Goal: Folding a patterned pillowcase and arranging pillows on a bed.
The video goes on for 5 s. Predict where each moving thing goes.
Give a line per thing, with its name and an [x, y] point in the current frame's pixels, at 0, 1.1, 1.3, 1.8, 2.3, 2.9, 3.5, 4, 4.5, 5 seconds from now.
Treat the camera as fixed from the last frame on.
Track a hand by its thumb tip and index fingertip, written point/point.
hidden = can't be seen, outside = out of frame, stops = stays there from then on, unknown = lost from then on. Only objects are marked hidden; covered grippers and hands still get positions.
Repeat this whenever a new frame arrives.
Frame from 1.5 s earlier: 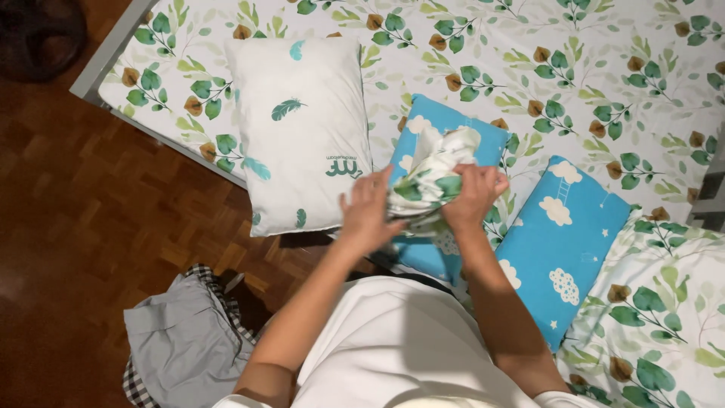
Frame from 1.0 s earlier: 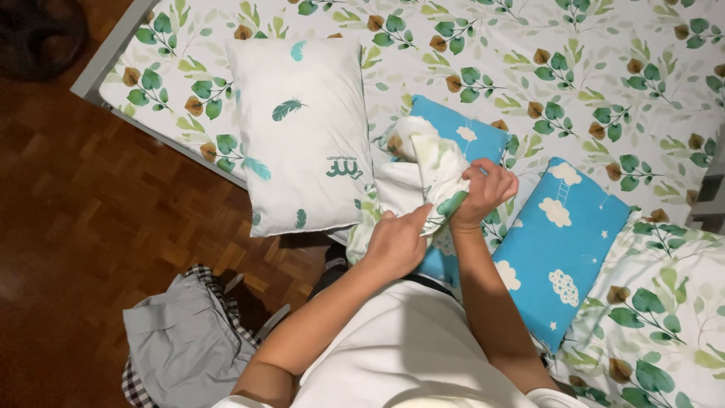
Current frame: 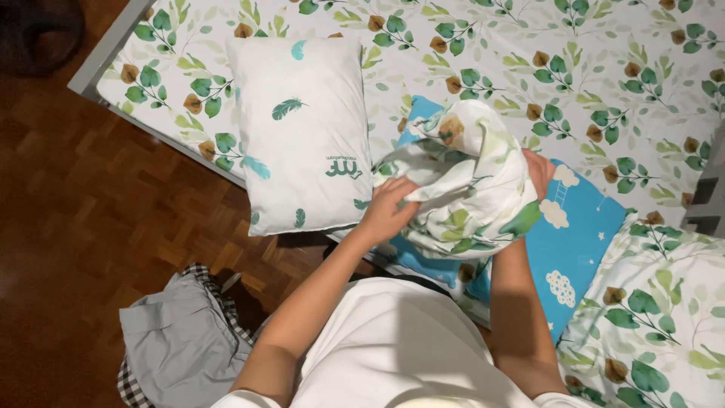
leaf-patterned pillowcase: [464, 181] [401, 172] [397, 173] [419, 182] [423, 180] [413, 202] [407, 205] [367, 205] [378, 188] [390, 198]
left hand: [419, 201]/[420, 200] [428, 224]/[429, 185] [428, 234]/[435, 187] [389, 208]/[382, 212] [379, 214]/[366, 174] [376, 203]/[373, 208] [344, 183]/[348, 181] [359, 174]/[363, 177] [351, 181]/[339, 169] [382, 201]/[358, 191]
right hand: [500, 147]/[504, 156] [412, 200]/[422, 191] [408, 228]/[428, 193] [455, 164]/[452, 172] [471, 161]/[475, 179] [462, 141]/[464, 143] [463, 187]/[458, 176] [388, 192]/[389, 185] [409, 174]/[408, 183] [424, 156]/[431, 160]

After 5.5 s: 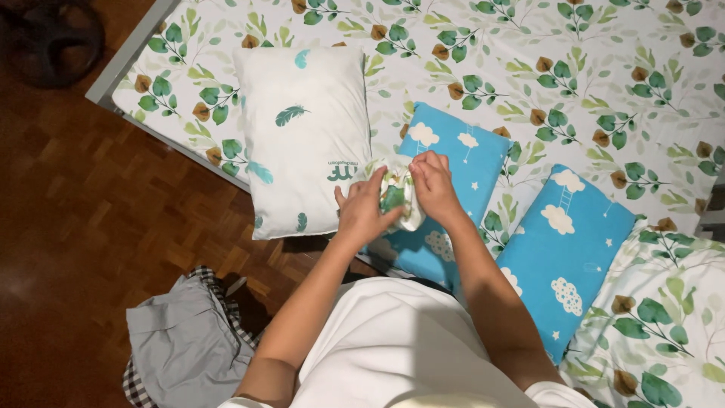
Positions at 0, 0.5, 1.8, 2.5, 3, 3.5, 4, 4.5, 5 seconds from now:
leaf-patterned pillowcase: [395, 195] [387, 194] [379, 196] [377, 205] [369, 206] [370, 188] [384, 194] [384, 201] [376, 186]
left hand: [401, 212]/[382, 169] [374, 177]/[372, 171] [369, 178]/[354, 190] [367, 171]/[351, 194] [353, 167]/[354, 196] [384, 194]/[339, 149] [362, 191]/[356, 152] [369, 202]/[380, 159] [341, 182]/[334, 149]
right hand: [412, 165]/[413, 183] [387, 193]/[402, 191] [415, 174]/[417, 180] [415, 172]/[410, 176] [391, 191]/[390, 180] [390, 185]/[394, 183] [418, 171]/[403, 173] [395, 184]/[398, 176] [425, 168]/[421, 170]

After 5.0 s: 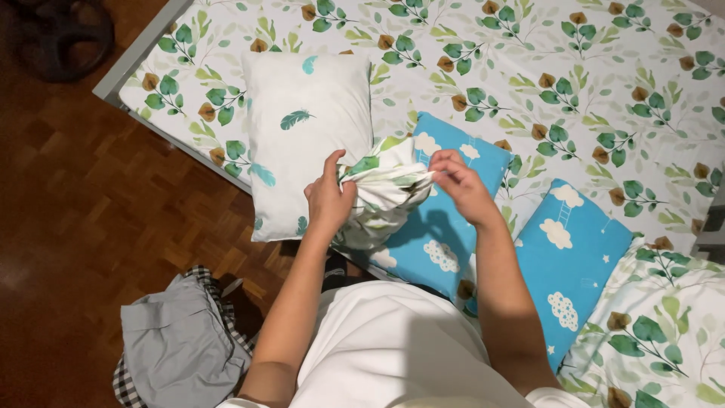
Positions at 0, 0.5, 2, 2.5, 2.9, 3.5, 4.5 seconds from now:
leaf-patterned pillowcase: [383, 190] [382, 201] [400, 196] [394, 199] [396, 200] [409, 195] [408, 197]
left hand: [349, 184]/[344, 153] [361, 186]/[358, 141] [375, 178]/[375, 177] [372, 175]/[371, 165] [400, 192]/[395, 183] [395, 186]/[397, 181] [401, 192]/[408, 169]
right hand: [433, 175]/[428, 177] [399, 193]/[402, 175] [438, 167]/[425, 172] [423, 180]/[418, 183] [425, 179]/[413, 178] [449, 178]/[454, 167] [442, 172]/[433, 166]

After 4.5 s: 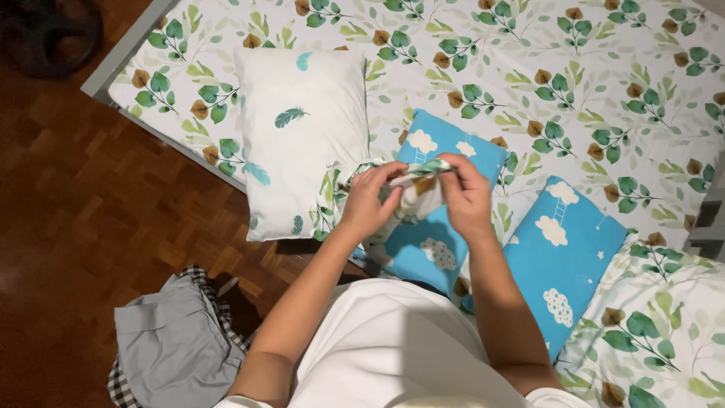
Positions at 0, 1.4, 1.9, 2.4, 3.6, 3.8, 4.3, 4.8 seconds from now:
leaf-patterned pillowcase: [408, 195] [407, 190] [396, 196] [395, 197] [396, 191] [399, 199] [410, 199] [378, 182]
left hand: [400, 190]/[407, 166] [383, 178]/[389, 176] [371, 175]/[381, 169] [376, 202]/[369, 164] [380, 191]/[378, 178] [356, 170]/[361, 189] [403, 193]/[404, 190] [271, 160]/[278, 159]
right hand: [442, 170]/[432, 164] [455, 177]/[441, 170] [449, 172]/[458, 162] [439, 165]/[439, 156] [444, 167]/[453, 158] [438, 178]/[436, 172] [403, 191]/[417, 170] [484, 168]/[489, 166]

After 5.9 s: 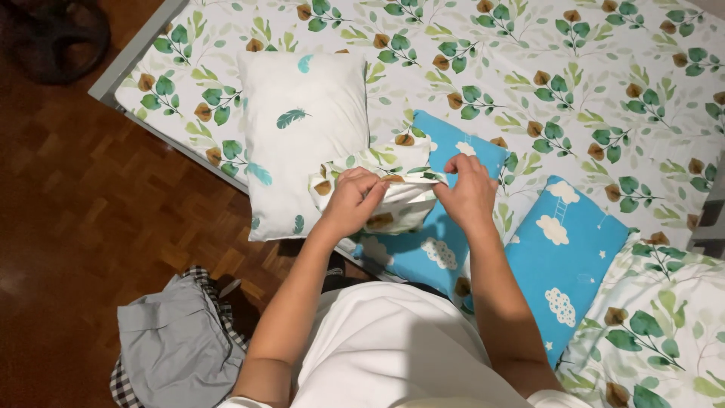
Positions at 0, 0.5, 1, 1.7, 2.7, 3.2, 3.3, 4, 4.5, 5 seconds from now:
leaf-patterned pillowcase: [391, 190] [401, 179] [391, 187] [417, 202] [381, 190] [427, 207] [424, 208] [405, 206] [415, 209] [380, 209]
left hand: [386, 184]/[377, 202] [377, 174]/[364, 205] [323, 148]/[321, 163] [422, 214]/[418, 162] [282, 142]/[291, 144] [398, 193]/[398, 191] [391, 182]/[394, 182] [395, 197]/[398, 171] [361, 186]/[370, 179] [376, 167]/[391, 172]
right hand: [440, 186]/[449, 173] [467, 161]/[450, 146] [455, 178]/[447, 169] [429, 188]/[430, 199] [469, 174]/[462, 165] [465, 170]/[456, 164] [475, 167]/[469, 162] [434, 186]/[416, 180] [503, 168]/[503, 167] [394, 215]/[395, 199]

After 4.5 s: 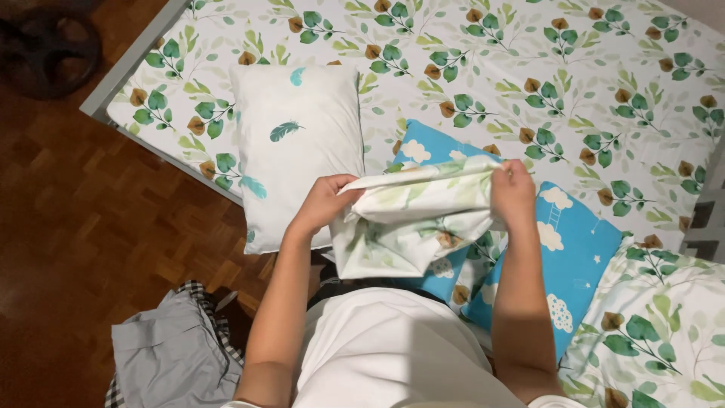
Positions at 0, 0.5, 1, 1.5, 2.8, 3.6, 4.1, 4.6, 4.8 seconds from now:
leaf-patterned pillowcase: [410, 215] [375, 216] [393, 216] [394, 226] [396, 233] [382, 212] [387, 227] [377, 185] [373, 198]
left hand: [357, 193]/[365, 186] [370, 175]/[385, 179] [374, 196]/[361, 156] [361, 201]/[365, 206] [383, 199]/[392, 202] [326, 199]/[331, 159] [369, 203]/[381, 205] [281, 188]/[297, 175] [270, 200]/[283, 182]
right hand: [497, 173]/[497, 172] [390, 221]/[390, 206] [433, 187]/[417, 186] [433, 191]/[430, 178] [413, 211]/[418, 172] [425, 186]/[409, 177] [421, 192]/[413, 171] [465, 173]/[465, 155] [468, 180]/[461, 163]

